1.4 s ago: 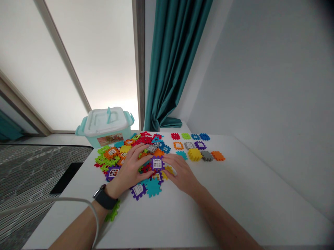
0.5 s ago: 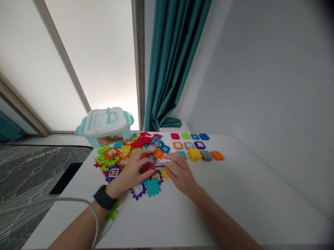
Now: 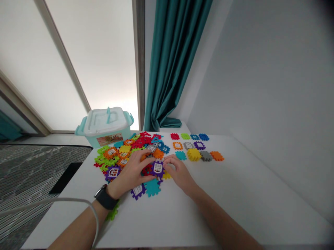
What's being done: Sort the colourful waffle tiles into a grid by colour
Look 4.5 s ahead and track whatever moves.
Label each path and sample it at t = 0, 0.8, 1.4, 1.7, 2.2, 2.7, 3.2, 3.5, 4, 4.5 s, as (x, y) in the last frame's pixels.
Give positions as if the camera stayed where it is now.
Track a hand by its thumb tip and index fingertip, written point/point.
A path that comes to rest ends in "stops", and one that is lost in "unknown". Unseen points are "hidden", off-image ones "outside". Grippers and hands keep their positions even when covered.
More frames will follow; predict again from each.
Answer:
purple waffle tile with white window: (158, 169) (155, 162) (156, 164) (159, 165) (157, 166) (156, 165) (158, 166) (164, 166) (185, 165) (201, 154)
left hand: (154, 175)/(156, 161) (153, 170)/(152, 156) (154, 170)/(154, 162) (154, 172)/(155, 158) (153, 170)/(154, 158) (151, 170)/(154, 158) (153, 171)/(155, 159) (162, 172)/(162, 159) (184, 175)/(182, 158) (185, 157)/(187, 150)
right hand: (164, 164)/(164, 167) (165, 169)/(158, 163) (164, 167)/(161, 167) (163, 162)/(164, 165) (162, 161)/(163, 163) (162, 166)/(162, 159) (163, 174)/(161, 164) (165, 173)/(165, 163) (185, 172)/(186, 162) (203, 160)/(203, 151)

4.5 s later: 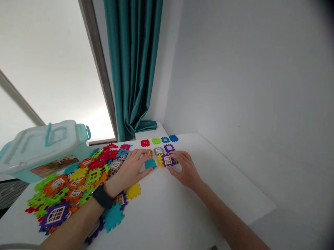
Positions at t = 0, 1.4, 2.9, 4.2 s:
purple waffle tile with white window: (168, 160) (170, 147) (170, 147) (166, 149)
left hand: (150, 168)/(153, 160) (150, 163)/(153, 159) (151, 164)/(154, 160) (105, 178)/(109, 174)
right hand: (169, 166)/(169, 158) (171, 151)/(171, 148) (171, 151)/(171, 149) (122, 176)/(122, 174)

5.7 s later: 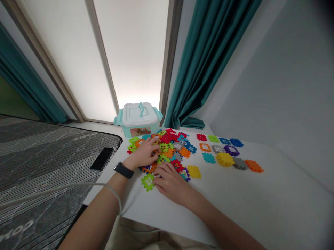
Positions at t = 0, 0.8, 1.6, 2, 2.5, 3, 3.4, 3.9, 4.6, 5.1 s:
lime green four-pane waffle tile: (149, 182) (165, 168) (173, 160) (172, 155) (174, 156) (180, 156) (183, 159) (180, 157) (177, 154) (178, 153)
left hand: (156, 154)/(159, 156) (167, 159)/(167, 155) (172, 168)/(172, 156) (170, 161)/(171, 151) (173, 162)/(173, 151) (174, 158)/(179, 156) (174, 162)/(180, 150) (173, 163)/(176, 152) (171, 159)/(171, 149) (171, 159)/(173, 148)
right hand: (156, 184)/(155, 187) (172, 167)/(171, 171) (181, 162)/(176, 161) (180, 163)/(173, 156) (181, 161)/(175, 157) (185, 159)/(178, 155) (186, 156)/(183, 154) (183, 161)/(178, 155) (183, 161)/(178, 158) (184, 160)/(179, 155)

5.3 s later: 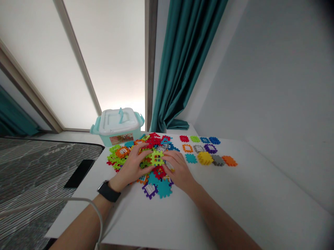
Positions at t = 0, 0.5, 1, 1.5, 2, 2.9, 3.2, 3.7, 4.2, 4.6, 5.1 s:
lime green four-pane waffle tile: (158, 158) (157, 158) (158, 161) (161, 164) (159, 162) (159, 159) (161, 161) (182, 160) (200, 149) (199, 138) (196, 138)
left hand: (152, 165)/(153, 154) (152, 165)/(153, 154) (154, 164)/(154, 161) (155, 162)/(151, 172) (155, 164)/(155, 164) (156, 168)/(155, 155) (160, 169)/(157, 156) (177, 168)/(176, 155) (187, 156)/(187, 148) (180, 155)/(181, 152) (179, 156)/(181, 154)
right hand: (165, 165)/(160, 161) (165, 164)/(160, 161) (166, 163)/(162, 163) (167, 158)/(167, 164) (167, 164)/(163, 165) (160, 167)/(160, 159) (162, 167)/(162, 158) (183, 167)/(182, 159) (202, 156)/(200, 150) (203, 144)/(202, 139) (199, 142)/(198, 139)

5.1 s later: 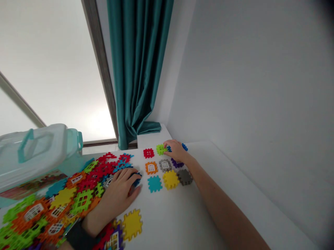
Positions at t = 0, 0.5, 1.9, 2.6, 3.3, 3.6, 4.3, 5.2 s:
blue four-pane waffle tile: (136, 181) (136, 181) (136, 181) (136, 181) (134, 179) (113, 204) (111, 211) (110, 209)
left hand: (138, 186)/(141, 180) (137, 187)/(141, 180) (134, 185)/(138, 178) (103, 203)/(108, 196) (99, 209)/(108, 198) (98, 213)/(108, 201) (105, 222)/(104, 199) (103, 222)/(105, 198)
right hand: (165, 153)/(165, 149) (166, 154)/(165, 150) (157, 160)/(154, 154) (132, 189)/(131, 183) (136, 187)/(132, 181) (123, 211)/(114, 201) (121, 221)/(106, 211) (123, 211)/(118, 199)

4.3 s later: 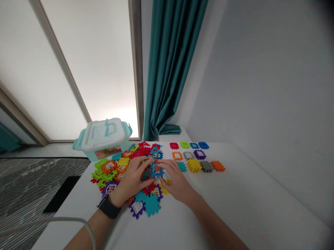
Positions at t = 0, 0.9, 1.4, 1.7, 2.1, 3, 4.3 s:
blue four-pane waffle tile: (157, 170) (156, 170) (156, 171) (159, 171) (157, 169) (158, 177) (154, 170)
left hand: (153, 177)/(153, 162) (152, 176)/(154, 161) (152, 176)/(154, 166) (154, 179)/(155, 163) (152, 177)/(152, 165) (153, 184)/(156, 170) (152, 177)/(151, 165)
right hand: (163, 178)/(156, 167) (164, 173)/(161, 164) (165, 173)/(161, 173) (165, 169)/(166, 174) (165, 169)/(165, 172) (162, 171)/(163, 177) (159, 178)/(155, 169)

